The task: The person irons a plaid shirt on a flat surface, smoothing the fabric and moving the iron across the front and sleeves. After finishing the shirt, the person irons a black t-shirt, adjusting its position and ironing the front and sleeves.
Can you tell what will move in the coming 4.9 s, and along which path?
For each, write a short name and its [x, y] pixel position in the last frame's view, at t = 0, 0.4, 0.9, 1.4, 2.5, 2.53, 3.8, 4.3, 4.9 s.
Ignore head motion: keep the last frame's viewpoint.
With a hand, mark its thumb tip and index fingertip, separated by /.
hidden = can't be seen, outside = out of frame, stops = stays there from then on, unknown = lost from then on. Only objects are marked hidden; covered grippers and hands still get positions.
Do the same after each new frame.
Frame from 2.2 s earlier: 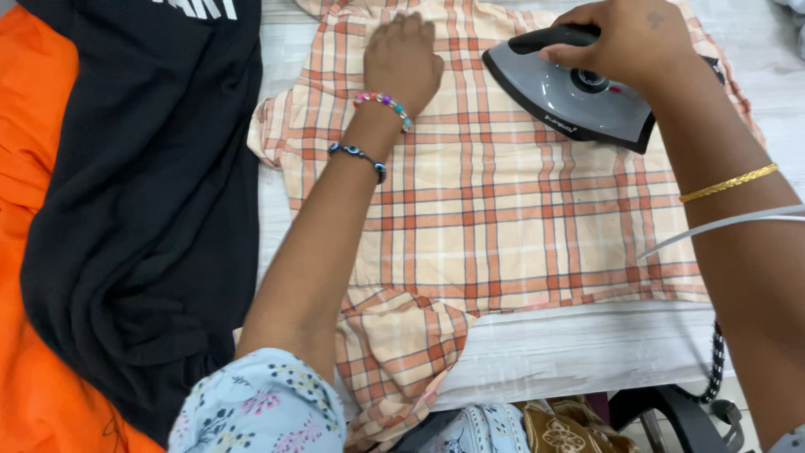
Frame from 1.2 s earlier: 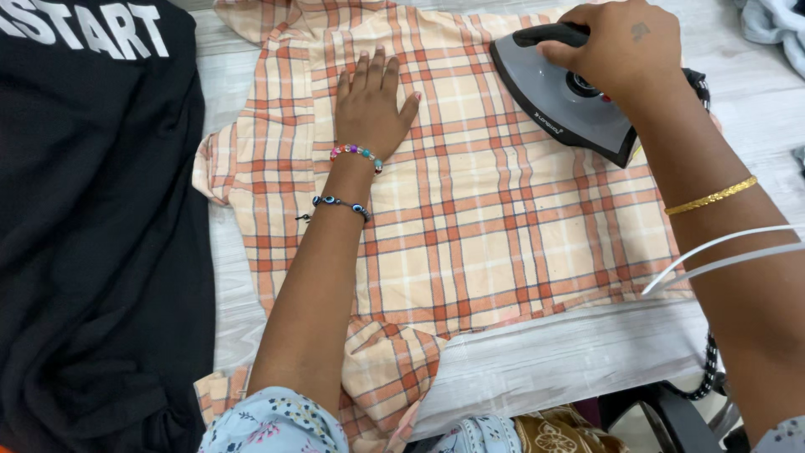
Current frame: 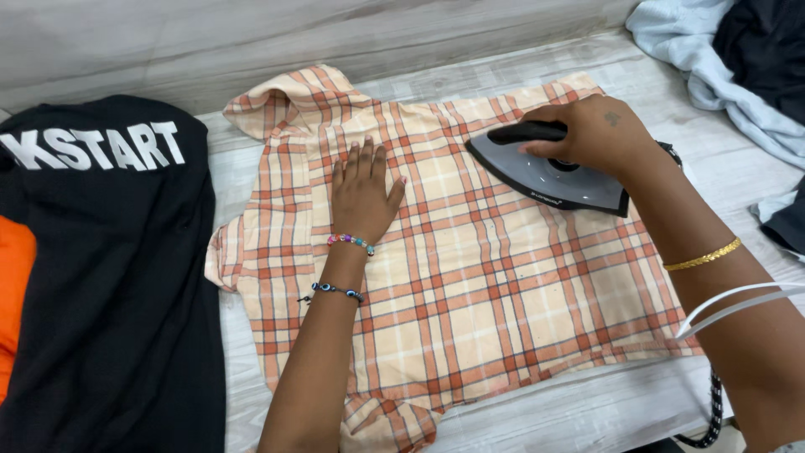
grey and black iron: [553, 167] [560, 158] [593, 156] [603, 143] [602, 137] [603, 138] [615, 207] [632, 188] [637, 180]
peach plaid shirt: [453, 258] [458, 255] [453, 257] [454, 251] [405, 219] [406, 219] [403, 224] [425, 229] [420, 237]
left hand: [402, 178]/[381, 148] [399, 179]/[378, 149] [400, 181]/[379, 150] [402, 177]/[382, 146] [541, 148]/[505, 105] [542, 148]/[505, 106] [531, 134]/[500, 106] [532, 214]/[501, 165] [526, 216]/[494, 169]
right hand: [525, 151]/[533, 118] [533, 138]/[546, 110] [568, 128]/[585, 104] [578, 116]/[597, 93] [582, 107]/[607, 89] [583, 107]/[608, 88] [597, 160]/[622, 144] [608, 157]/[626, 137] [629, 132]/[658, 127]

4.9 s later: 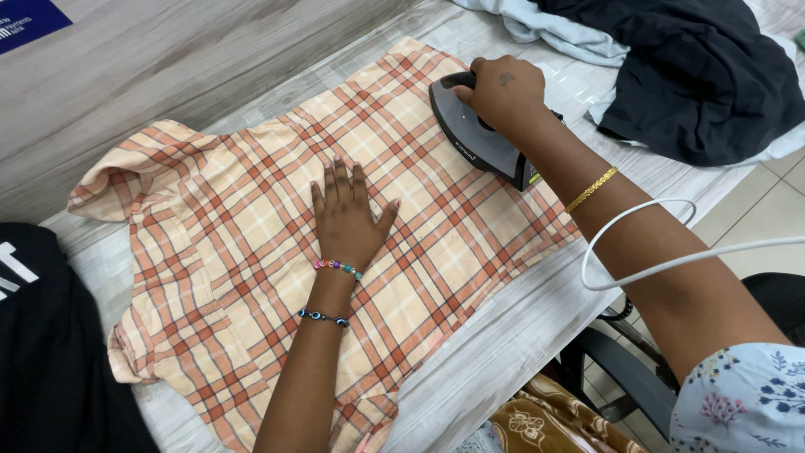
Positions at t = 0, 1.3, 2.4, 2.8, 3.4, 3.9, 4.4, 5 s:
grey and black iron: [481, 131] [497, 162] [501, 179] [477, 146] [397, 189] [383, 178] [369, 180] [351, 181]
peach plaid shirt: [308, 258] [309, 255] [305, 257] [320, 255] [320, 278] stops
left hand: [397, 200]/[354, 167] [394, 204]/[350, 169] [399, 213]/[345, 172] [453, 294]/[414, 229] [468, 354]/[442, 289] stops
right hand: [455, 92]/[479, 78] [467, 143]/[477, 118] [472, 172]/[479, 136] [443, 141]/[448, 112] [367, 190]/[356, 153] [357, 183]/[342, 145] [338, 183]/[330, 152] [319, 184]/[309, 153]

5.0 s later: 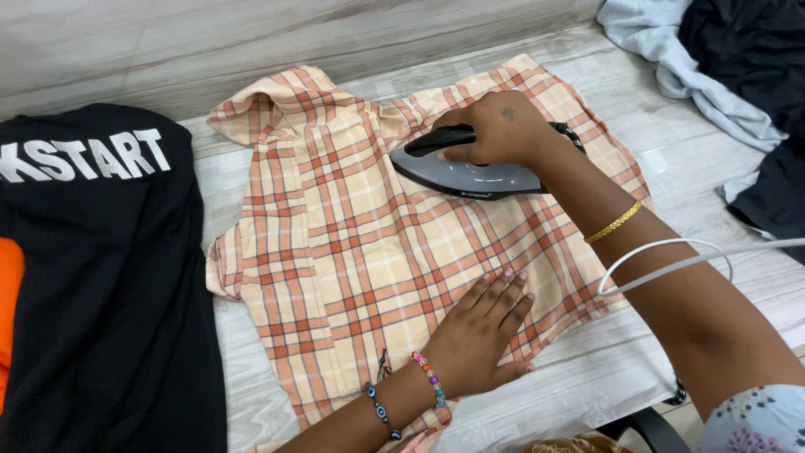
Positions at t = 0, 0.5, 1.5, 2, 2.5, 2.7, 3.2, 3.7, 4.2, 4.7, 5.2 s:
grey and black iron: [472, 165] [468, 157] [402, 159] [417, 166] [441, 167] [450, 166] [470, 172] [549, 158] [620, 146] [638, 129] [667, 136]
peach plaid shirt: [409, 239] [418, 242] [437, 236] [428, 238] [430, 241] [431, 242] [434, 244] [434, 242] [446, 241] [452, 245] [425, 250]
left hand: [531, 368]/[526, 297] [415, 194]/[369, 157] [294, 169]/[291, 145] [299, 167]/[295, 146] [308, 168]/[293, 151] [308, 168]/[293, 151] [367, 177]/[334, 152] [382, 190]/[349, 163] [382, 192]/[351, 165] [383, 210]/[349, 183] [340, 217]/[313, 187]
right hand: [443, 158]/[442, 128] [441, 136]/[451, 106] [378, 154]/[382, 122] [397, 158]/[398, 124] [420, 155]/[422, 121] [429, 152]/[434, 117] [449, 157]/[453, 124] [529, 127]/[548, 109] [604, 108]/[633, 89] [629, 95]/[663, 85] [650, 100]/[681, 76]

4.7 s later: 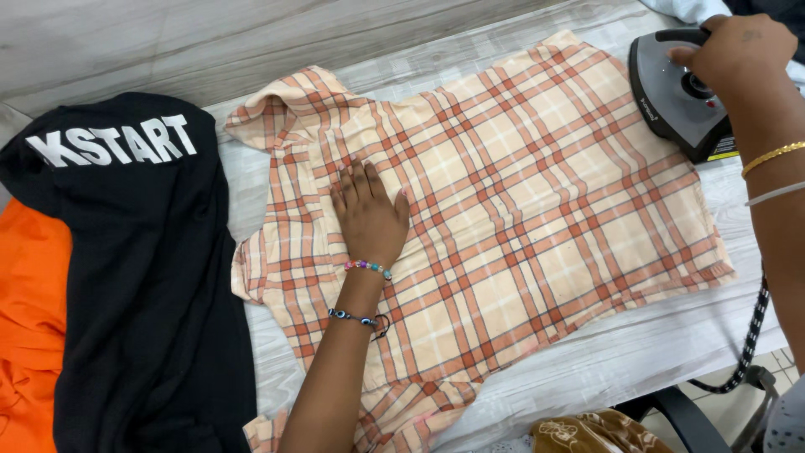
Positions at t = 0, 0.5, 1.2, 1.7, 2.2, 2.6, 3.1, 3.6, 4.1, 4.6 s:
grey and black iron: [682, 94] [712, 102] [721, 101] stops
peach plaid shirt: [472, 226] [444, 232] [429, 244] [410, 269] [391, 284] [330, 344] [4, 289] [138, 277] [84, 271] [277, 198]
left hand: [401, 192]/[366, 165] [358, 199]/[331, 170] [309, 332]/[297, 234] [293, 279]/[300, 249] [244, 234]/[263, 222] [108, 214]/[102, 188] [4, 133]/outside [101, 201]/[68, 163] [294, 188]/[287, 173] [560, 113]/[572, 99]
right hand: [673, 56]/[715, 42] [698, 60]/[736, 30] [503, 206]/[494, 129] [494, 291]/[478, 218] [340, 198]/[335, 155] [275, 384]/[265, 256] outside/[54, 426] outside/[119, 410] [353, 309]/[327, 263] [649, 146]/[652, 113]

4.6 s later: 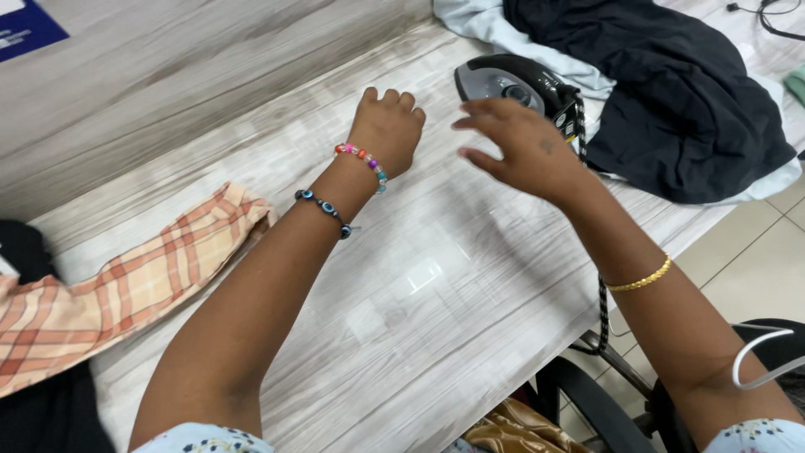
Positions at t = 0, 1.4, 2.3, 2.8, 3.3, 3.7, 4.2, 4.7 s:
peach plaid shirt: [107, 302] [107, 302] [107, 302] [107, 302] [107, 302] outside outside outside
plain black t-shirt: [673, 101] [642, 77] [460, 24] [361, 303] [406, 305] [334, 310] [385, 287] [299, 261]
right hand: [460, 156]/[456, 127] [602, 21]/outside [582, 22]/[577, 1] [476, 230]/[455, 221] [561, 188]/[543, 172] [418, 266]/[388, 239] [309, 231]/[311, 202] [430, 95]/[448, 67]

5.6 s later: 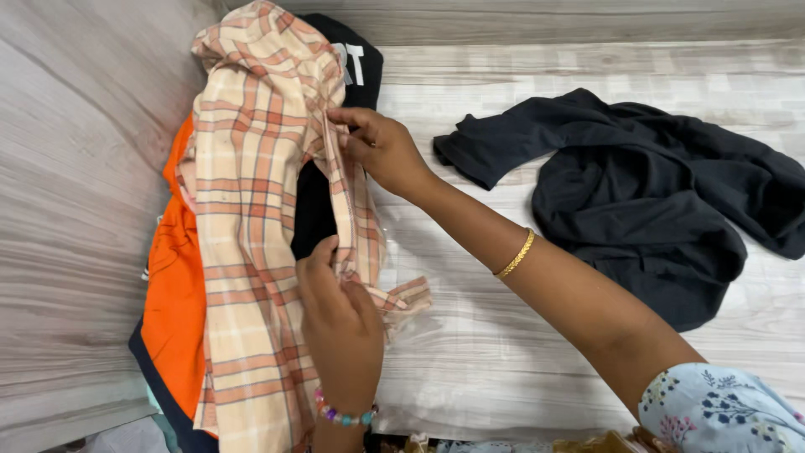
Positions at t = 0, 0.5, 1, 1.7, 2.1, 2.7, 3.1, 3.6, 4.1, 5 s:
peach plaid shirt: [258, 220] [241, 240] [248, 179] stops
plain black t-shirt: [635, 201] [635, 201] [635, 195] [584, 188] [584, 177] [510, 176] [526, 178] [532, 182] [501, 192] [481, 204]
left hand: [343, 279]/[331, 244] [263, 322]/[208, 281] [486, 281]/[456, 211] [443, 234]/[449, 232] [588, 212]/[602, 190] [547, 167]/[532, 122] [603, 194]/[613, 154] [660, 279]/[665, 276] [617, 235]/[624, 173] [651, 356]/[662, 285]
right hand: [340, 145]/[325, 114] [216, 235]/[186, 184] [550, 145]/[586, 99] [703, 213]/[730, 186] [711, 213]/[789, 191] [686, 203]/[721, 181] [743, 180]/[735, 199] [721, 196]/[734, 165] [624, 262]/[679, 186] outside

